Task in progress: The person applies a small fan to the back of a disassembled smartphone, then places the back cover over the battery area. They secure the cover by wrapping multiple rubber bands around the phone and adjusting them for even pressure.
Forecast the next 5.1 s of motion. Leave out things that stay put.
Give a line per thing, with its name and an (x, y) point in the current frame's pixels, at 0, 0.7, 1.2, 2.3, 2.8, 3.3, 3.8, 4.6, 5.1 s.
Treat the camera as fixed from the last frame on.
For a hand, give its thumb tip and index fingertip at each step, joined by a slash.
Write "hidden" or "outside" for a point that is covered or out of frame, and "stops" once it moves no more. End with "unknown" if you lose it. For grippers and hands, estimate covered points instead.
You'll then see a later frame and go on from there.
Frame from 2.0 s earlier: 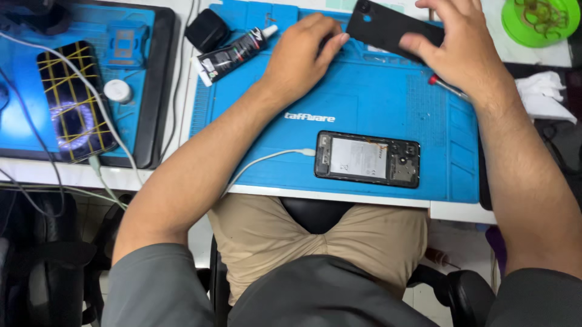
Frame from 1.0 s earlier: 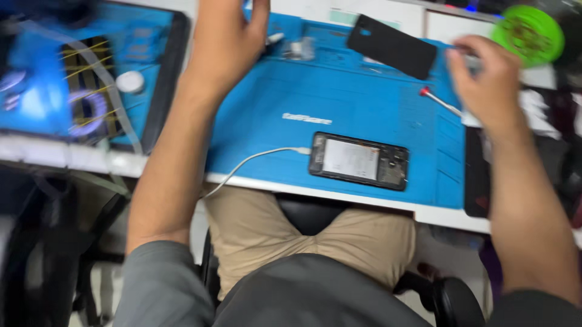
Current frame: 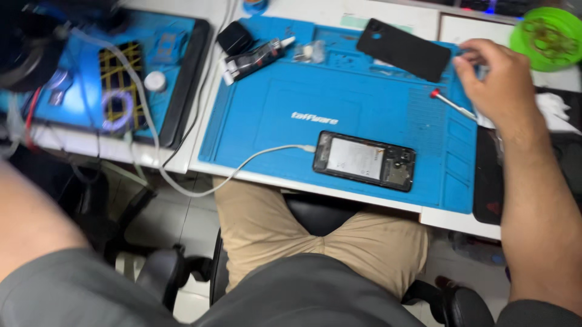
small black square fan with green circuit board: hidden hidden (301, 90) (394, 84) (396, 80) (366, 91) (344, 107) (389, 93) (393, 102)
left hand: (96, 189)/(63, 176) (124, 156)/(46, 126) (299, 124)/(279, 45) (362, 61)/(384, 47) (384, 118)/(384, 60) (315, 16)/(317, 14) (312, 25)/(307, 25) (316, 24)/(313, 25) (318, 25)/(317, 23)
right hand: (457, 60)/(461, 51) (387, 149)/(393, 91) (395, 190)/(407, 129) (392, 109)/(410, 57) (390, 100)/(402, 44) (354, 117)/(355, 69) (330, 127)/(322, 98) (378, 108)/(368, 89) (382, 117)/(374, 98)

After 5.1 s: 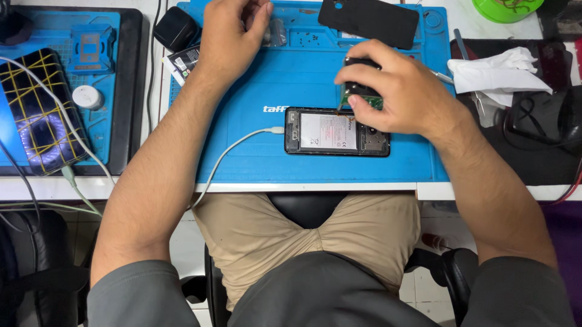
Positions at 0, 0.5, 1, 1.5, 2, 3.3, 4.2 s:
small black square fan with green circuit board: (362, 85) (339, 95) (351, 78) (332, 95) (330, 93) (378, 98) (451, 123)
left hand: (270, 6)/(268, 4) (274, 8)/(269, 11) (281, 13)/(276, 16) (286, 20)/(290, 15) (287, 29)/(292, 25) (287, 35)/(290, 32) (287, 39)/(290, 34)
right hand: (353, 103)/(342, 83) (329, 112)/(324, 75) (337, 95)/(342, 52) (321, 122)/(320, 72) (318, 122)/(319, 69) (365, 113)/(355, 83) (434, 140)/(443, 104)

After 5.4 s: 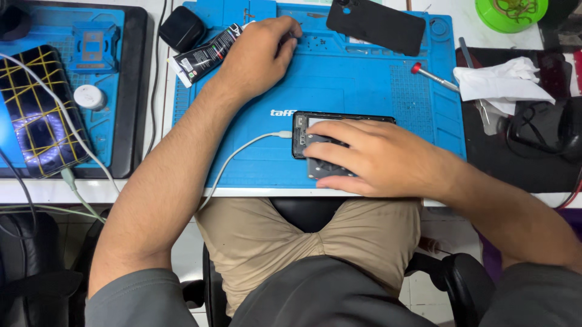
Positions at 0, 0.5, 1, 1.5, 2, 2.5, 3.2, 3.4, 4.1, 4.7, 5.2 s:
small black square fan with green circuit board: (329, 156) (301, 120) (328, 106) (387, 104) (432, 131) (370, 158) (286, 130) (292, 118) (336, 96) (400, 117) (378, 156)
right hand: (323, 187)/(310, 153) (293, 147)/(280, 120) (317, 128)/(309, 100) (375, 125)/(368, 93) (418, 154)/(406, 127) (368, 189)/(350, 167) (275, 160)/(262, 131) (278, 148)/(267, 115) (320, 124)/(311, 101) (383, 150)/(374, 117) (371, 194)/(350, 167)

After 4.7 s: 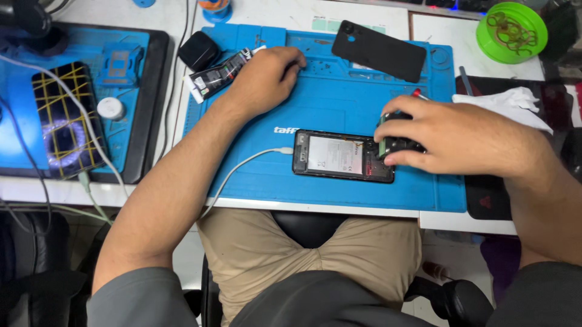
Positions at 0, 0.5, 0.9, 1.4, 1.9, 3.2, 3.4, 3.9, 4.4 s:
small black square fan with green circuit board: (400, 134) (378, 171) (288, 156) (320, 111) (423, 120) (298, 132) (321, 112) (406, 112) (435, 160)
right hand: (384, 165)/(376, 134) (370, 207)/(351, 180) (290, 194)/(275, 176) (309, 136)/(302, 118) (405, 143)/(400, 126) (286, 159)/(280, 140) (307, 139)/(303, 119) (389, 130)/(387, 113) (416, 180)/(414, 160)

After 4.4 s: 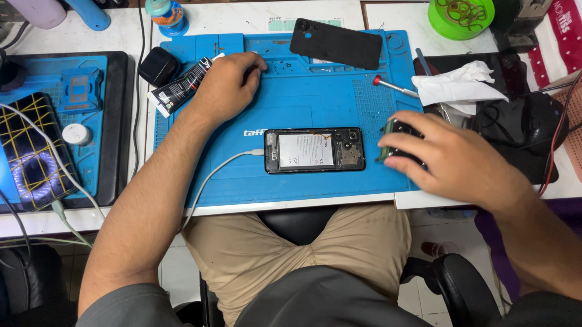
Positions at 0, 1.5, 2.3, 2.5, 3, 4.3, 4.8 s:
small black square fan with green circuit board: (403, 144) (350, 99) (371, 152) (318, 164) (247, 148) (385, 150) (268, 163)
crumpled white tissue: (458, 85) (458, 85) (458, 85) (458, 85) (458, 85) (496, 129) (482, 151)
right hand: (387, 165)/(383, 146) (335, 121)/(332, 106) (357, 175)/(354, 155) (308, 194)/(300, 175) (240, 177)/(230, 159) (370, 173)/(368, 152) (263, 195)/(254, 175)

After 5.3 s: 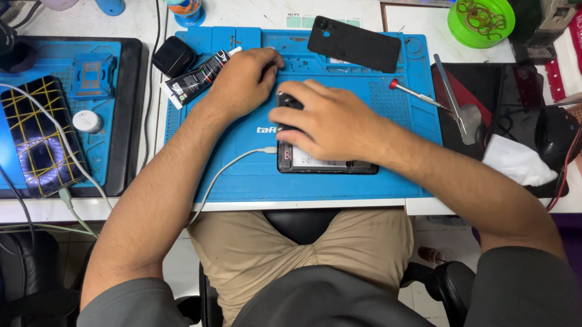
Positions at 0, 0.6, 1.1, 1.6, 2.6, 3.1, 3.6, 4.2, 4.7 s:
small black square fan with green circuit board: (293, 113) (358, 115) (379, 143) (292, 161) (361, 110) (358, 106) (281, 106) (257, 112) (309, 108)
crumpled white tissue: (518, 162) (557, 176) (551, 171) (530, 168) (547, 176) (547, 176) (502, 166) hidden hidden
left hand: (274, 69)/(278, 65) (276, 71)/(282, 66) (276, 72)/(283, 66) (275, 73)/(281, 66) (311, 121)/(317, 80) (339, 136)/(340, 88) (275, 139)/(263, 91) (258, 144)/(232, 101) (303, 137)/(286, 90)
right hand: (282, 140)/(275, 120) (344, 136)/(339, 118) (367, 166)/(361, 150) (286, 195)/(271, 172) (346, 133)/(346, 92) (348, 136)/(358, 81) (513, 181)/(524, 163) (564, 114)/(575, 103) (455, 91)/(460, 70)

